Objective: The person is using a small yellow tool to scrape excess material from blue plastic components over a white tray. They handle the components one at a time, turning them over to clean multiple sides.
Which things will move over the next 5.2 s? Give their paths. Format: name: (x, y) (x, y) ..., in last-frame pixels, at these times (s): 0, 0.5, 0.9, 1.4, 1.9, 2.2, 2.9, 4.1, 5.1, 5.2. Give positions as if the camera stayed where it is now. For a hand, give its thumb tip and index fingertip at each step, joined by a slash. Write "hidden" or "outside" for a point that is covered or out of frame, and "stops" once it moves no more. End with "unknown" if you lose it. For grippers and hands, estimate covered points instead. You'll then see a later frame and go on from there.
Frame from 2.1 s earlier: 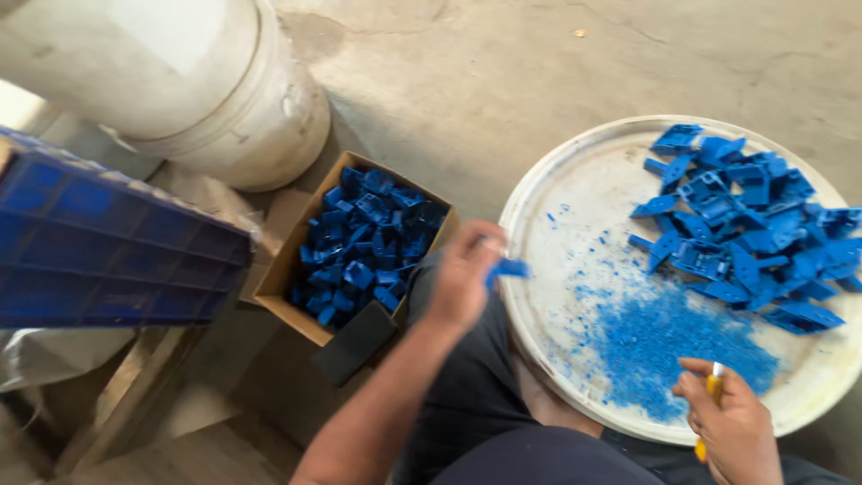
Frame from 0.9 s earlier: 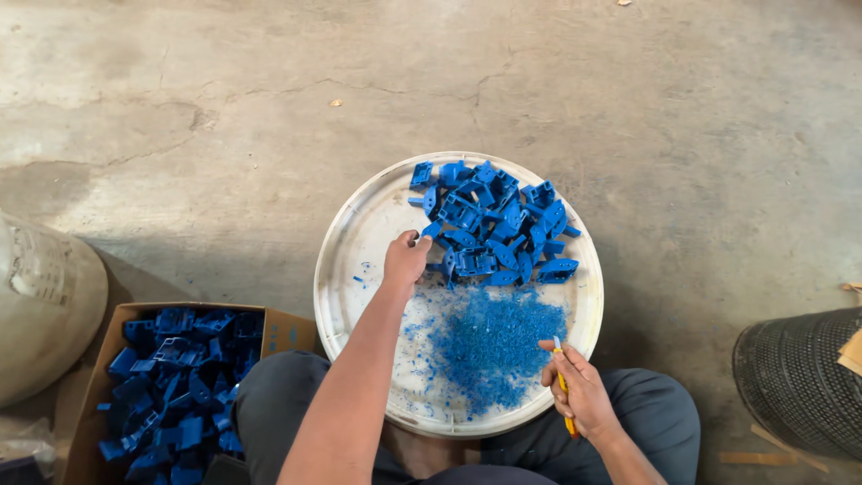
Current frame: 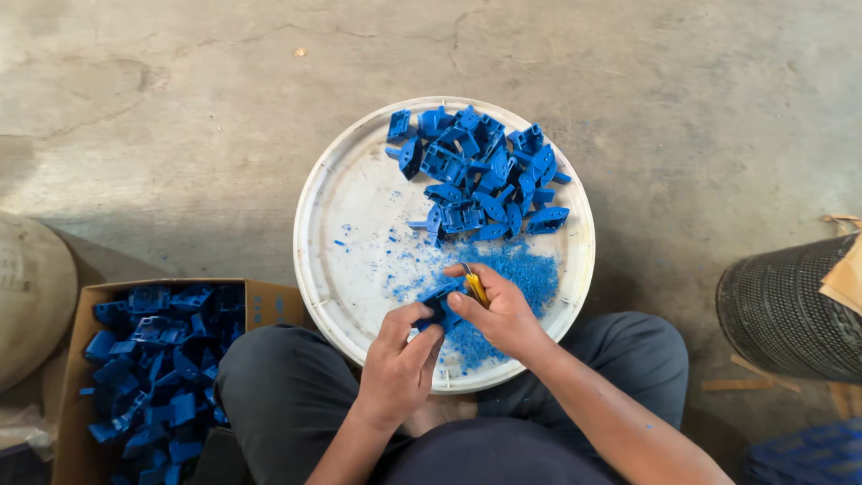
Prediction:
small yellow scraping tool: (475, 287) (491, 294) (508, 281) (490, 297) (498, 301) (486, 301) (483, 308) (486, 316) stops
blue plastic component: (436, 302) (435, 309) (410, 292) (440, 300) (446, 306) (447, 308) (462, 310) (470, 316) stops
left hand: (438, 339)/(439, 325) (441, 352)/(449, 333) (427, 326)/(426, 311) (446, 334)/(445, 321) (451, 281)/(461, 281) (460, 270)/(460, 272) (479, 273)/(475, 271) (482, 273)/(480, 276) stops
right hand: (455, 300)/(452, 277) (463, 296)/(471, 290) (483, 287)/(484, 274) (469, 303)/(475, 296) (474, 304)/(481, 286) (485, 307)/(474, 292) (453, 351)/(482, 312) (455, 344)/(495, 321) stops

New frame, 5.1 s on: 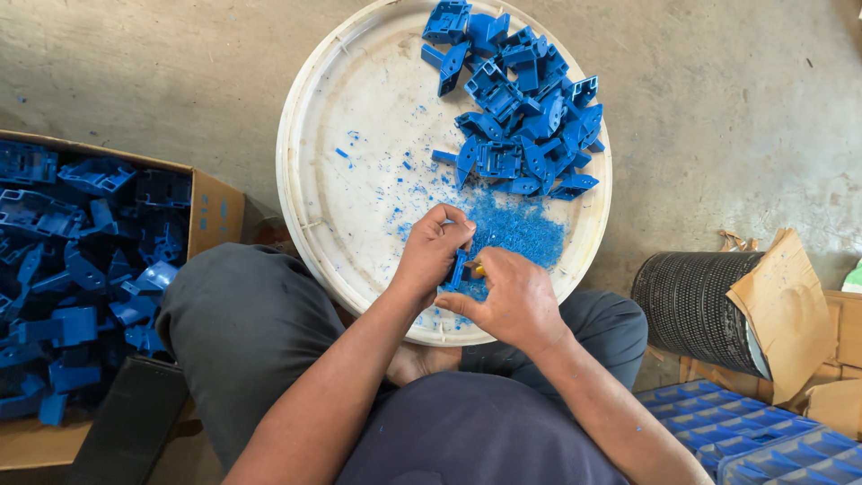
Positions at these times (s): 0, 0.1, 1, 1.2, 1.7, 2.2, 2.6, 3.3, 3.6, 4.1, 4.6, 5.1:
small yellow scraping tool: (477, 269) (476, 271) (473, 285) (474, 276) (474, 277) (472, 290) (496, 273) (499, 250) (499, 252) (496, 254) (492, 261) (483, 266)
blue plastic component: (455, 269) (455, 270) (457, 267) (457, 267) (457, 267) (456, 265) (468, 252) (468, 245) (470, 249) stops
left hand: (471, 226)/(468, 227) (471, 226)/(468, 227) (469, 224)/(465, 226) (468, 224)/(464, 227) (468, 222)/(462, 225) (465, 222)/(458, 223) (459, 213)/(465, 231) (461, 210)/(466, 239) (464, 210)/(466, 242) (465, 211)/(468, 242) (472, 213)/(467, 248) (473, 214)/(463, 248)
right hand: (436, 305)/(480, 276) (436, 305)/(479, 277) (436, 293)/(477, 289) (436, 294)/(480, 285) (436, 292)/(476, 286) (437, 292)/(478, 296) (467, 268)/(484, 272) (453, 277)/(497, 256) (450, 283)/(496, 260) (448, 287)/(495, 260) (449, 285)/(496, 271) (450, 283)/(490, 279)

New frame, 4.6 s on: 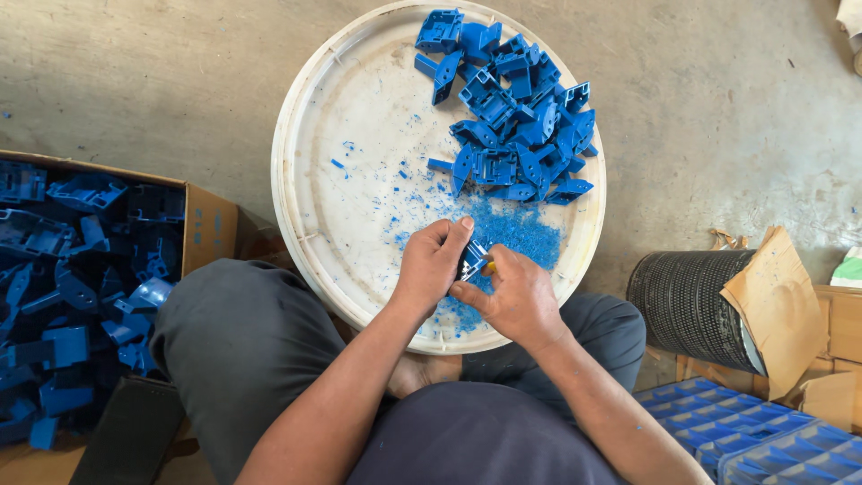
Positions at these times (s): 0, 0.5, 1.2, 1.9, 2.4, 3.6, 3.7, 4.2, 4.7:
small yellow scraping tool: (489, 268) (480, 274) (485, 268) (480, 270) (489, 281) (508, 276) (509, 276) (510, 252) (492, 262)
blue plastic component: (470, 260) (469, 259) (447, 252) (457, 240) (450, 259) (457, 261) (458, 260) (456, 264) (460, 258)
left hand: (467, 221)/(463, 256) (468, 223)/(459, 256) (440, 216)/(445, 238) (457, 239)/(455, 243) (454, 220)/(450, 239) (456, 216)/(442, 248) (455, 215)/(442, 249) (449, 209)/(451, 239) (469, 219)/(463, 241)
right hand: (447, 294)/(493, 278) (447, 293)/(487, 286) (452, 275)/(474, 274) (453, 270)/(474, 281) (470, 274)/(473, 285) (468, 281)/(471, 265) (467, 280)/(472, 260) (505, 249)/(495, 233) (455, 291)/(484, 262)

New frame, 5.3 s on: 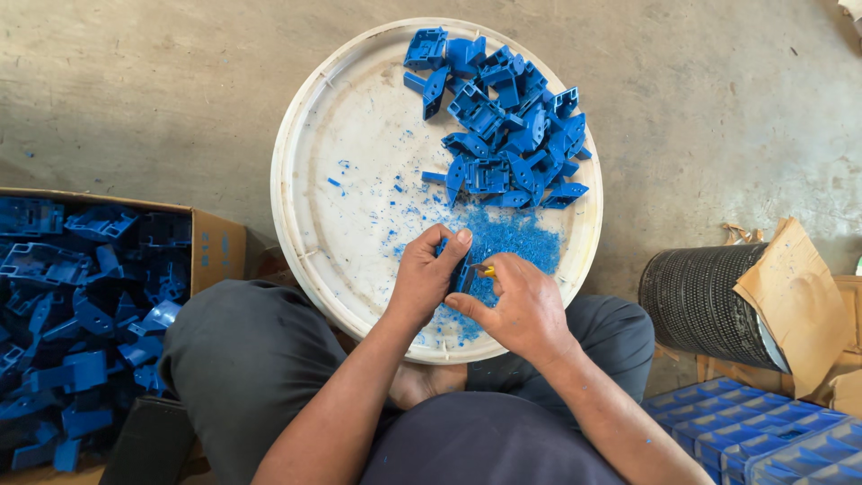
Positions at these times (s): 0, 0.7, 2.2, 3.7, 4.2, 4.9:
small yellow scraping tool: (488, 271) (480, 278) (475, 288) (478, 281) (495, 271) (491, 273)
blue plastic component: (462, 271) (460, 274) (455, 270) (451, 258) (445, 257) (450, 272)
left hand: (467, 236)/(462, 259) (466, 234)/(460, 258) (457, 228)/(453, 254) (423, 222)/(436, 240) (425, 217)/(438, 240) (448, 225)/(448, 245)
right hand: (447, 306)/(485, 279) (442, 311)/(480, 280) (440, 306)/(477, 293) (449, 282)/(480, 296) (482, 269)/(485, 274) (470, 271)/(483, 272)

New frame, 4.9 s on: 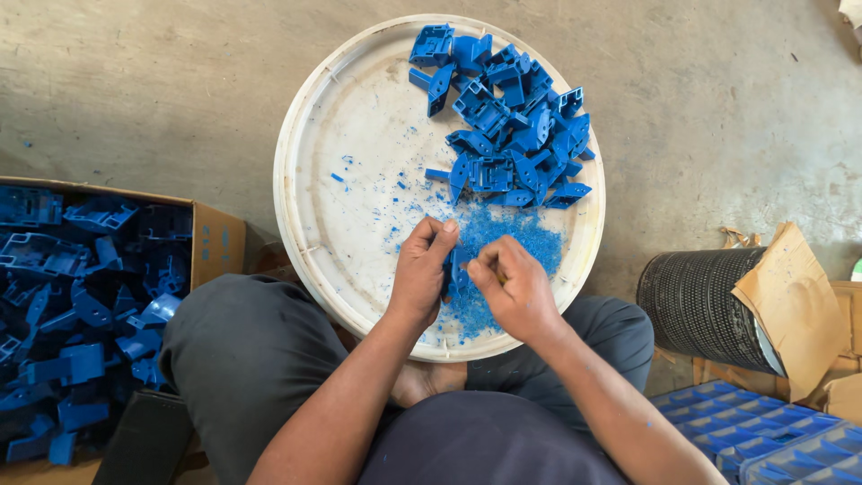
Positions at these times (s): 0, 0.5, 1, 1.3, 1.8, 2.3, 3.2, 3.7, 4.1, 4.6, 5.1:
small yellow scraping tool: (492, 270) (489, 272) (480, 274) (479, 276) (470, 305) (501, 283) (483, 291) (487, 280) (498, 271) (487, 266) (488, 270)
left hand: (450, 221)/(449, 241) (445, 220)/(444, 232) (451, 225)/(445, 239) (453, 224)/(445, 239) (456, 223)/(445, 238) (448, 224)/(453, 233) (442, 227)/(443, 255) (446, 226)/(453, 223) (474, 244)/(464, 243) (464, 238)/(460, 254) (464, 240)/(459, 255)
right hand: (471, 267)/(483, 269) (454, 296)/(477, 270) (448, 292)/(476, 271) (447, 292)/(473, 273) (444, 313)/(469, 312) (467, 291)/(484, 274) (451, 302)/(484, 297) (459, 286)/(475, 280) (474, 275)/(486, 279) (448, 313)/(479, 264) (446, 316)/(484, 269)

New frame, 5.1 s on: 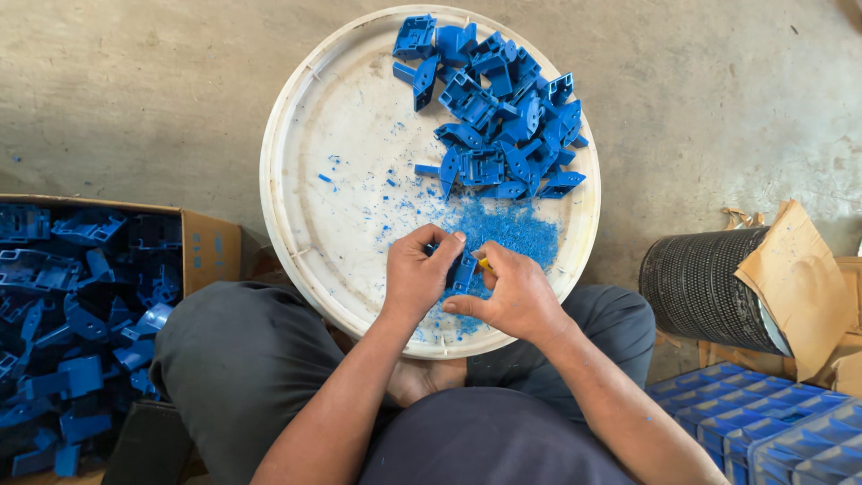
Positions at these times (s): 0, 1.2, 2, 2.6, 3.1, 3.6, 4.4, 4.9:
small yellow scraping tool: (485, 265) (478, 277) (477, 285) (478, 285) (474, 292) (481, 284) (480, 269) (475, 274)
left hand: (459, 236)/(455, 251) (458, 238)/(453, 254) (459, 239)/(453, 255) (460, 239)/(453, 256) (458, 239)/(453, 254) (449, 230)/(451, 247) (440, 234)/(453, 257) (442, 236)/(450, 259)
right hand: (444, 313)/(481, 265) (441, 304)/(481, 287) (442, 304)/(483, 292) (443, 306)/(482, 293) (443, 301)/(483, 301) (452, 286)/(479, 291) (445, 290)/(475, 274) (445, 288)/(474, 279)

